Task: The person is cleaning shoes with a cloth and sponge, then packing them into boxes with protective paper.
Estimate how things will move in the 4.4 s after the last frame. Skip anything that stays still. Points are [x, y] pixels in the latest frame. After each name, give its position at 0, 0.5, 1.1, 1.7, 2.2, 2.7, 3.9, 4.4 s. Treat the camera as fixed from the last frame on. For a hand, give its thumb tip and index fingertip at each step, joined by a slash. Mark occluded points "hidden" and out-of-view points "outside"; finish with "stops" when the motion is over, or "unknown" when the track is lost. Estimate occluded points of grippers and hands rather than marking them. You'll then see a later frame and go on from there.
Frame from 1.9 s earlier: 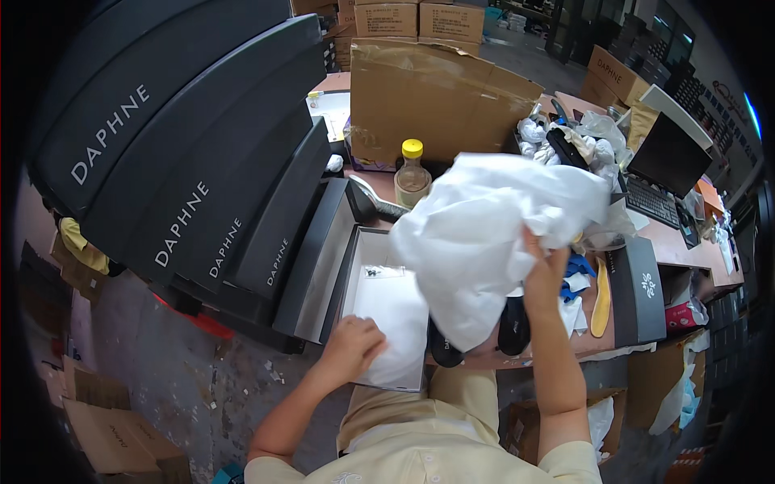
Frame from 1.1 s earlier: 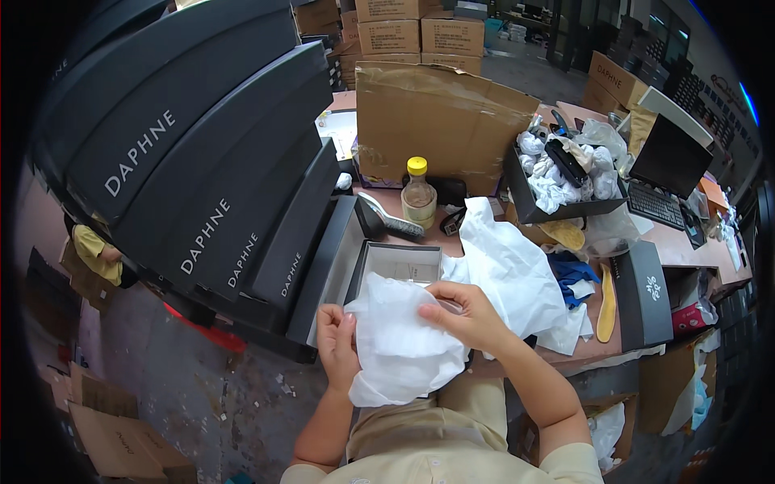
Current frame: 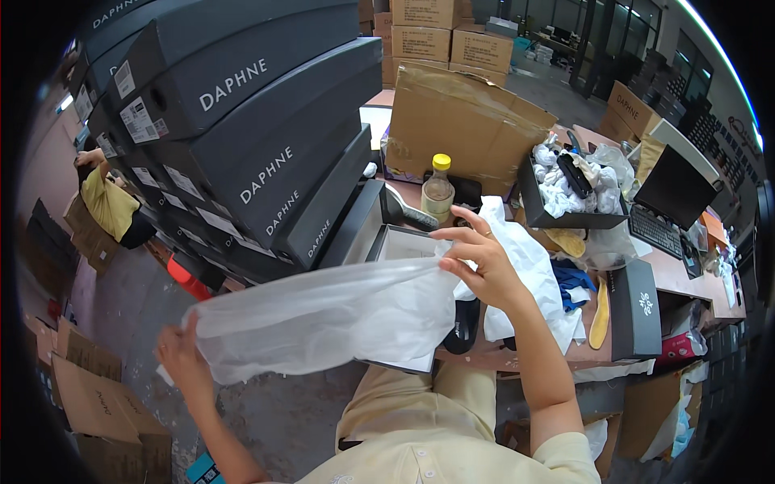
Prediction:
long translucent white wrapping sheet: [327, 321] [320, 326] [340, 281] [338, 282] [334, 292] [318, 293] [340, 283] [347, 277]
left hand: [190, 343]/[188, 314] [406, 356]/[416, 345] [388, 333]/[394, 316] [349, 337]/[375, 290] [362, 344]/[353, 336] [360, 356]/[341, 340] [345, 336]/[356, 315] [361, 348]/[360, 335]
right hand: [443, 256]/[447, 252] [413, 251]/[418, 266] [417, 255]/[414, 231] [398, 354]/[409, 325] [394, 362]/[397, 357] [359, 262]/[359, 249] [396, 368]/[395, 363] [394, 355]/[394, 343]

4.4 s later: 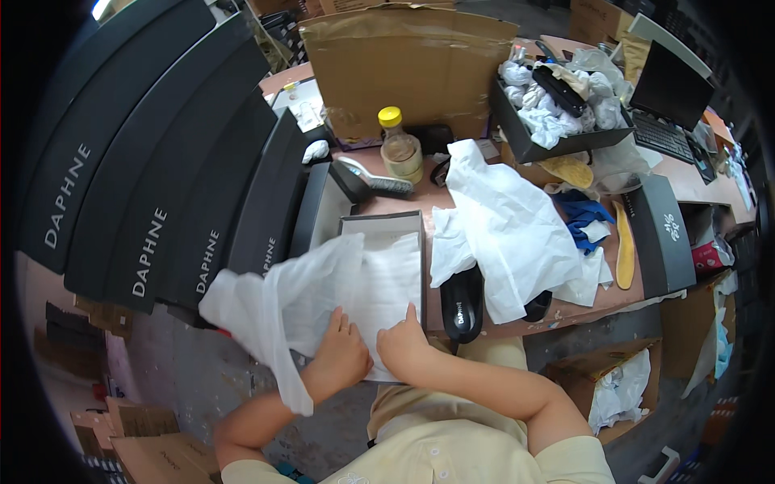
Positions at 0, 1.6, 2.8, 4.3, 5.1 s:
long translucent white wrapping sheet: [317, 290] [293, 299] stops
white shoe dust bag: [511, 230] [419, 184] [508, 237] [514, 252] [465, 230]
black high-heeled shoe: [461, 302] [504, 345] [576, 303] [542, 307] [439, 222]
left hand: [362, 355]/[357, 340] [381, 104]/[388, 92] [496, 192]/[505, 177] [515, 328]/[536, 308] [443, 324]/[439, 269]
right hand: [397, 355]/[395, 340] [530, 390]/[524, 353] [621, 359]/[602, 350] [584, 330]/[555, 312] [489, 343]/[500, 308]

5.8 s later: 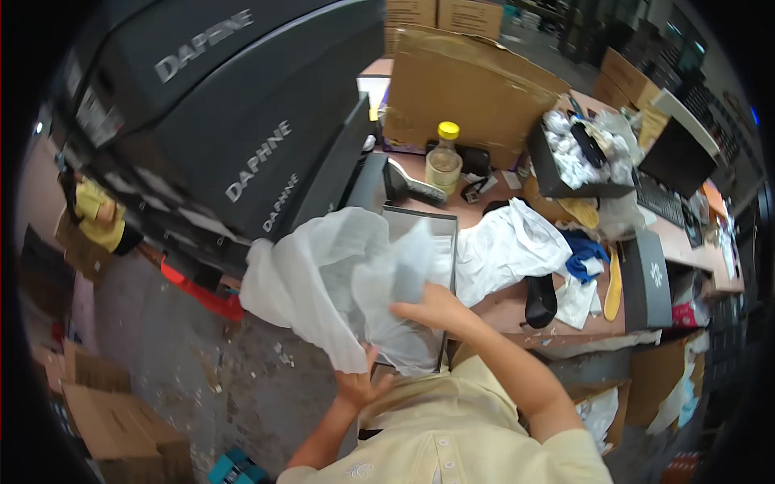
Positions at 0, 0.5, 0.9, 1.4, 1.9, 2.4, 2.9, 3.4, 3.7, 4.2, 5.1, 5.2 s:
white shoe dust bag: [509, 248] [509, 248] [532, 230] [503, 208] [540, 242] [532, 261] [567, 259] [575, 295] [551, 296] [540, 322] [549, 313] [563, 309]
black high-heeled shoe: [540, 298] [540, 298] [540, 298] [544, 281] [578, 322] [558, 308] [564, 356] [548, 327] hidden hidden [551, 314] [563, 311]
left hand: [391, 375]/[367, 348] [394, 382]/[391, 369] [496, 234]/[501, 173] [423, 151]/[425, 132] [519, 176]/[503, 179] [523, 204]/[502, 207] [561, 284]/[549, 284] [537, 290]/[543, 281] [510, 245]/[525, 239] [547, 269]/[559, 261] [456, 371]/[459, 362] [393, 353]/[389, 348]
right hand: [399, 310]/[412, 305] [464, 266]/[475, 247] [527, 242]/[524, 236] [520, 321]/[542, 296] [620, 371]/[597, 346] [610, 362]/[590, 335] [576, 399]/[572, 379] [537, 353]/[551, 341] [566, 407]/[575, 382] [535, 295]/[566, 249] [564, 310]/[588, 272] [573, 306]/[595, 272]

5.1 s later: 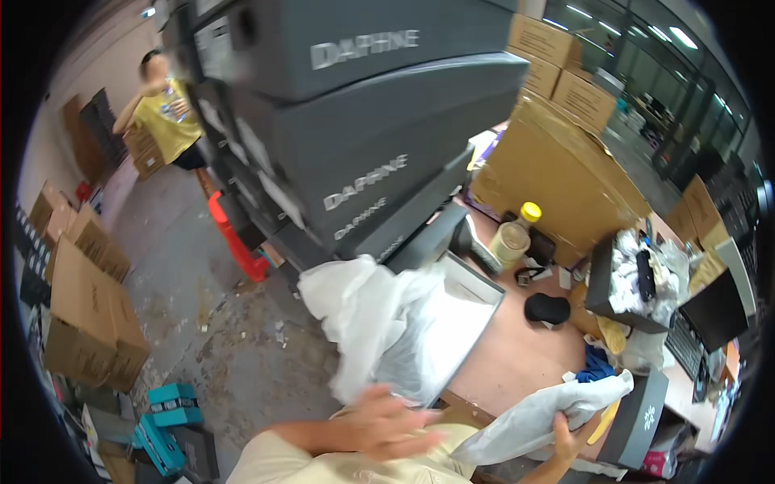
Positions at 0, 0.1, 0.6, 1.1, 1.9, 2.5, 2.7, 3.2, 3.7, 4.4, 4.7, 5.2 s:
long translucent white wrapping sheet: [363, 315] [363, 315] [389, 332] [534, 373] [495, 336] [539, 317] [551, 339] [524, 361] [500, 356] [434, 347] [490, 382] [510, 343]
white shoe dust bag: [542, 417] [554, 420] [546, 435] [473, 412] [537, 414] [547, 416] [561, 410] [551, 404] [650, 379] [480, 357] [467, 334] [455, 338]
black high-heeled shoe: [542, 417] [554, 420] [553, 429] [471, 398] [543, 398] [555, 394] [568, 394] [556, 394] [661, 352] [484, 339] [468, 318] [456, 329]
left hand: [441, 433]/[450, 428] [395, 392]/[397, 389] [461, 292]/[436, 297] [606, 326]/[588, 316] [478, 374]/[513, 369] [517, 348]/[544, 347] [497, 355]/[524, 341] [467, 394]/[488, 370] [452, 346]/[467, 330] [444, 316]/[446, 303] [435, 387]/[449, 353] [423, 382]/[438, 353]
right hand: [555, 418]/[593, 393] [564, 418]/[599, 396] [541, 438]/[561, 411] [460, 445]/[471, 382] [562, 397]/[542, 373] [572, 374]/[556, 356] [582, 368]/[567, 352] [577, 365]/[568, 363] [677, 349]/[653, 314] [479, 300]/[478, 303] [450, 272]/[455, 277] [451, 281]/[472, 285]

